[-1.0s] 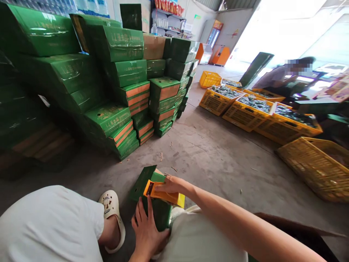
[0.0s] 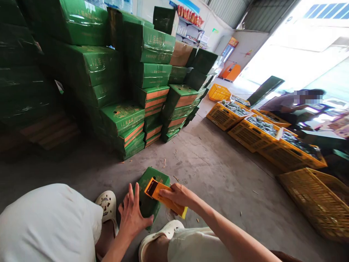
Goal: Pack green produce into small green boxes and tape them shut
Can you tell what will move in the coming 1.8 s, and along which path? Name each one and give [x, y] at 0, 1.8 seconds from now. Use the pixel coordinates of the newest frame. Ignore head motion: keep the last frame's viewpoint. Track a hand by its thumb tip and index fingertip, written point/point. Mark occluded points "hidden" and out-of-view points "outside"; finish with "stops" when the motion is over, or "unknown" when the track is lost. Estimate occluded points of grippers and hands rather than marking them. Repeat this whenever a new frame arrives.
small green produce box: [151, 195] [142, 193]
left hand: [146, 211]/[134, 183] [148, 188]/[137, 171]

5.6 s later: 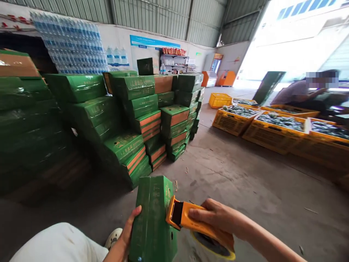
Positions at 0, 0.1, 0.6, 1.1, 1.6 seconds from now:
orange tape dispenser: [201, 227] [202, 222] [193, 212] [193, 224] [193, 189]
small green produce box: [154, 220] [154, 222] [147, 220] [144, 217] [145, 208]
left hand: [144, 206]/[155, 208] [143, 207]/[154, 209] [134, 205]/[146, 207] [138, 208]/[143, 202] [129, 197]/[140, 198]
right hand: [189, 211]/[204, 221] [186, 212]/[205, 219] [183, 209]/[201, 215] [181, 208]/[196, 220] [194, 180]/[194, 193]

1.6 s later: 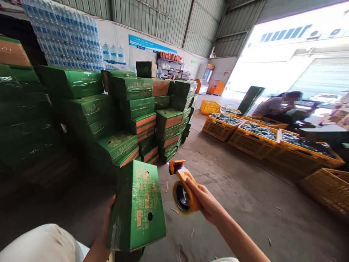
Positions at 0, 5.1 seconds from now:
orange tape dispenser: [184, 187] [174, 215]
small green produce box: [137, 206] [106, 132]
left hand: [122, 196]/[133, 196] [139, 209]/[137, 215]
right hand: [185, 178]/[184, 191] [163, 228]/[172, 221]

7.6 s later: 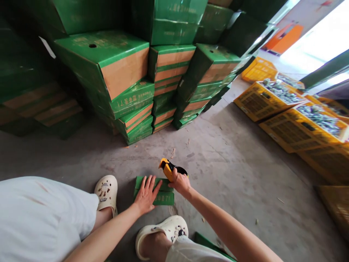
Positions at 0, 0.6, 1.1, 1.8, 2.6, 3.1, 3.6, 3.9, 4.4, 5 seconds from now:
orange tape dispenser: [171, 170] [174, 168] [161, 182] [159, 185] [156, 186] [159, 186] stops
small green produce box: [155, 191] [157, 185] stops
left hand: [157, 205]/[161, 180] [157, 198]/[163, 176] [160, 195]/[164, 178] [143, 174]/[145, 175] [140, 174]/[141, 177] [121, 170]/[123, 170] [128, 172]/[130, 173] [135, 174]/[136, 174] [135, 175]/[138, 169] [142, 195]/[149, 169]
right hand: [170, 185]/[171, 174] [173, 167]/[178, 175] [161, 183]/[168, 186] [159, 186]/[166, 188] [155, 186]/[161, 188] [158, 186]/[166, 188] stops

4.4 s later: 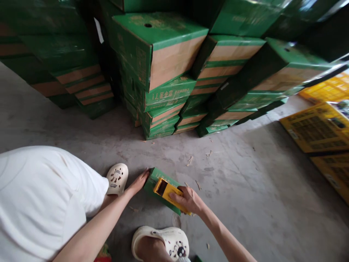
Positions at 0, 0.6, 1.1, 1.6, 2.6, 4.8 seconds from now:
orange tape dispenser: [172, 195] [173, 196] [185, 201] [182, 201] [197, 212] [206, 202]
small green produce box: [164, 191] [166, 194] [166, 191] [170, 194] [167, 192] [159, 185]
left hand: [147, 173]/[150, 167] [149, 196]/[163, 171] [150, 196]/[162, 172] [155, 201]/[168, 175] [162, 201]/[171, 179] [164, 188]/[158, 166]
right hand: [169, 194]/[179, 199] [171, 195]/[179, 200] [179, 199]/[189, 206] [176, 198]/[186, 206] [191, 208]/[200, 215] [196, 198]/[202, 205]

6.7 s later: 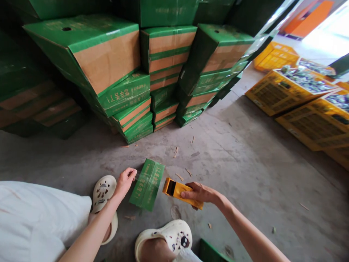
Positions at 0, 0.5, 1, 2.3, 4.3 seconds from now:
orange tape dispenser: [182, 194] [178, 192] [174, 192] [172, 190] [179, 208]
small green produce box: [148, 185] [148, 185] [147, 182] [137, 179] [138, 200]
left hand: [138, 170]/[137, 173] [136, 175]/[134, 166] [150, 194]/[146, 171] [133, 178]/[127, 162] [134, 182]/[137, 182]
right hand: [180, 195]/[186, 195] [176, 193]/[182, 194] [172, 193]/[179, 194] [170, 192]/[175, 192] [176, 213]/[185, 212]

